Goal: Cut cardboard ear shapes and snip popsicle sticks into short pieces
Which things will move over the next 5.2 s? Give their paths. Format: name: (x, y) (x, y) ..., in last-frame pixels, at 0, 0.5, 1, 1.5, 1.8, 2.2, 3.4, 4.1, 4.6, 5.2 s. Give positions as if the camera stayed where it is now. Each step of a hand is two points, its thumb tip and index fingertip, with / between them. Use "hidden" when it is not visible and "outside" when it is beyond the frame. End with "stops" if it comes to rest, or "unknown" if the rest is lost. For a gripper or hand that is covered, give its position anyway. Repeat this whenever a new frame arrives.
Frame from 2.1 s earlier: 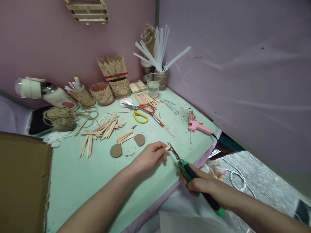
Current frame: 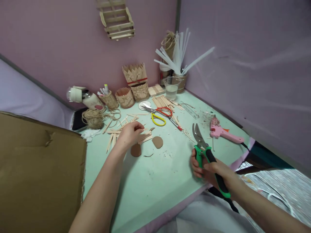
green-handled pruning shears: (206, 154) (200, 150) (198, 145) (198, 146) (198, 146) (198, 146) (216, 187) (213, 187) (214, 188) (228, 196)
wooden popsicle stick: hidden hidden hidden hidden hidden (120, 122) (187, 157) (189, 161) (189, 163) (199, 172)
left hand: (143, 129)/(144, 130) (138, 132)/(141, 132) (114, 128)/(116, 126) (120, 127)/(124, 125) (121, 128)/(125, 124) (120, 124)/(122, 124) (186, 165)/(190, 160) (192, 164)/(193, 166) (192, 167)/(193, 170) (205, 175)/(203, 180)
right hand: (203, 166)/(194, 155) (198, 160)/(190, 152) (199, 149)/(190, 146) (203, 150)/(189, 147) (203, 149)/(189, 146) (203, 149)/(189, 146) (221, 204)/(216, 197) (217, 202)/(214, 196) (218, 205)/(211, 194) (232, 217)/(228, 210)

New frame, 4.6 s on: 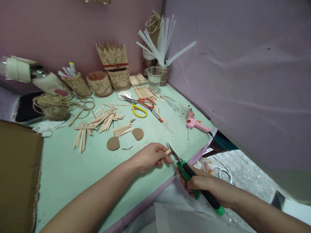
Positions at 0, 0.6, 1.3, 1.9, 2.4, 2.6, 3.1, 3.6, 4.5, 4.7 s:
green-handled pruning shears: (187, 172) (197, 177) (177, 146) (177, 146) (177, 143) (167, 139) stops
bunch of trimmed popsicle sticks: (123, 130) (123, 130) (123, 130) (127, 126) (125, 118) (129, 117) (143, 150) (142, 151) (138, 154) (139, 155)
wooden popsicle stick: (168, 152) (176, 160) (125, 126) hidden hidden hidden hidden hidden hidden hidden
left hand: (170, 156)/(171, 159) (180, 162)/(178, 166) (122, 126)/(124, 127) (121, 132)/(124, 127) (128, 123)/(128, 123) (134, 118)/(135, 116) (146, 153)/(148, 150) (150, 154)/(149, 147) (150, 150)/(146, 151) (149, 153)/(144, 155)
right hand: (190, 185)/(184, 178) (199, 194)/(197, 188) (177, 156)/(171, 149) (178, 155)/(171, 149) (174, 153)/(170, 143) (168, 144)/(168, 133) (153, 153)/(146, 138) (144, 157)/(139, 134) (138, 158)/(135, 149) (138, 157)/(134, 154)

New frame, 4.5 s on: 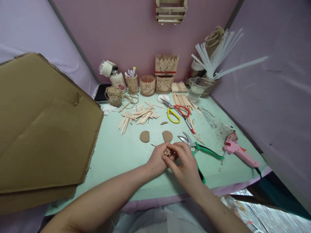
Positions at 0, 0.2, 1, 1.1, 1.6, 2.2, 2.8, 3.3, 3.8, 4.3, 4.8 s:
bunch of trimmed popsicle sticks: (168, 153) (168, 154) (169, 152) (170, 153) (169, 152) (169, 152) (170, 152) (175, 150) (176, 147) (173, 137) (176, 141)
left hand: (178, 153)/(173, 153) (176, 156)/(170, 156) (175, 156)/(177, 141) (174, 156)/(177, 142) (168, 157)/(176, 141) (169, 155)/(174, 156) (174, 157)/(172, 159) (169, 150)/(165, 153) (166, 149)/(166, 152) (166, 148)/(169, 147) (166, 149)/(168, 149)
right hand: (167, 155)/(166, 146) (167, 155)/(165, 150) (168, 154)/(166, 152) (168, 153)/(167, 152) (168, 154)/(166, 151) (169, 154)/(166, 152) (170, 154)/(169, 152) (177, 149)/(176, 147) (178, 146)/(177, 144) (176, 131)/(176, 129) (178, 135)/(179, 133)

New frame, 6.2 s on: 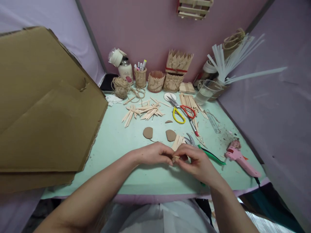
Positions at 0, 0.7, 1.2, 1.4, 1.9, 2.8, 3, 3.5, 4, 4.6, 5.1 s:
green-handled pruning shears: (199, 148) (199, 148) (199, 148) (199, 148) (199, 148) (206, 172) (201, 168) (198, 168) (201, 171) (210, 161) (210, 160)
trimmed popsicle stick: (175, 157) (173, 160) (177, 152) (178, 150) (176, 152) (178, 151) (177, 149) (176, 147) (179, 152) (179, 148) (175, 145)
left hand: (172, 165)/(174, 166) (172, 163)/(173, 167) (176, 157)/(180, 153) (177, 153)/(179, 151) (174, 153)/(178, 153) (175, 153)/(179, 151) (174, 152)/(178, 151) (173, 152)/(178, 151) (179, 154)/(183, 154) (178, 152)/(181, 152) (177, 150)/(177, 149)
right hand: (176, 158)/(174, 161) (173, 161)/(170, 163) (178, 152)/(176, 153) (177, 150)/(176, 151) (188, 167)/(208, 141) (209, 187)/(206, 161) (206, 182)/(203, 158) (204, 181)/(199, 157) (207, 187)/(201, 160) (210, 174)/(212, 155) (206, 168)/(210, 154)

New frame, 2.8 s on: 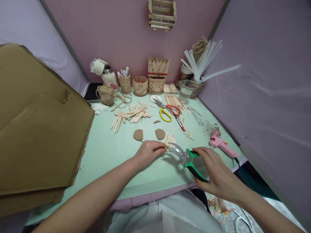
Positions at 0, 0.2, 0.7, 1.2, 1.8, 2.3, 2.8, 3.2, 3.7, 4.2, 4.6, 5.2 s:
green-handled pruning shears: (191, 161) (187, 158) (185, 158) (188, 161) (195, 150) (195, 150) (182, 143) (187, 141) (187, 141) (187, 141) (187, 141) (188, 146)
trimmed popsicle stick: (168, 148) (167, 146) (165, 145) (169, 149) (169, 145) (165, 142) (162, 138) (160, 141) (161, 145) (148, 119) stops
short popsicle stick piece: hidden hidden hidden hidden hidden hidden hidden hidden hidden (160, 143) (166, 149) (166, 148)
left hand: (164, 149)/(168, 148) (163, 149)/(168, 147) (163, 149)/(168, 148) (168, 150)/(172, 150) (167, 148)/(170, 147) (166, 146)/(166, 146) (162, 143)/(162, 143) (160, 143)/(163, 143) (165, 144)/(161, 143) (162, 143)/(161, 143) (165, 150)/(168, 150) (165, 150)/(168, 150)
right hand: (198, 174)/(192, 152) (195, 170)/(188, 149) (193, 170)/(186, 149) (196, 175)/(187, 152) (197, 162)/(196, 145) (193, 158)/(196, 145) (176, 149)/(187, 136) (159, 138)/(162, 140) (163, 137)/(164, 139) (160, 118)/(161, 113) (179, 149)/(188, 133) (189, 157)/(192, 140)

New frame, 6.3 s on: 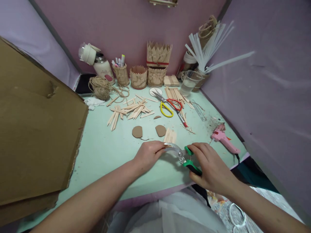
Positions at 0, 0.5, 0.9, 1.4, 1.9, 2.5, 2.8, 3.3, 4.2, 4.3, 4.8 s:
green-handled pruning shears: (188, 159) (196, 147) (191, 137) (189, 136) (189, 136) (189, 136) (189, 136) (190, 139) (186, 181) stops
left hand: (164, 148)/(170, 149) (167, 148)/(168, 148) (168, 146)/(167, 148) (166, 147)/(168, 147) (168, 151)/(171, 151) (169, 152)/(171, 153) (168, 151)/(173, 152) (167, 151)/(171, 152) (167, 151)/(170, 153) (167, 151)/(170, 153) (168, 151)/(169, 156)
right hand: (193, 167)/(185, 148) (193, 156)/(193, 140) (187, 144)/(193, 134) (167, 143)/(168, 144) (169, 150)/(166, 150) (169, 150)/(167, 150) (181, 155)/(195, 130) (189, 149)/(202, 132) (188, 193)/(188, 166) (188, 191)/(187, 166) (190, 195)/(190, 183)

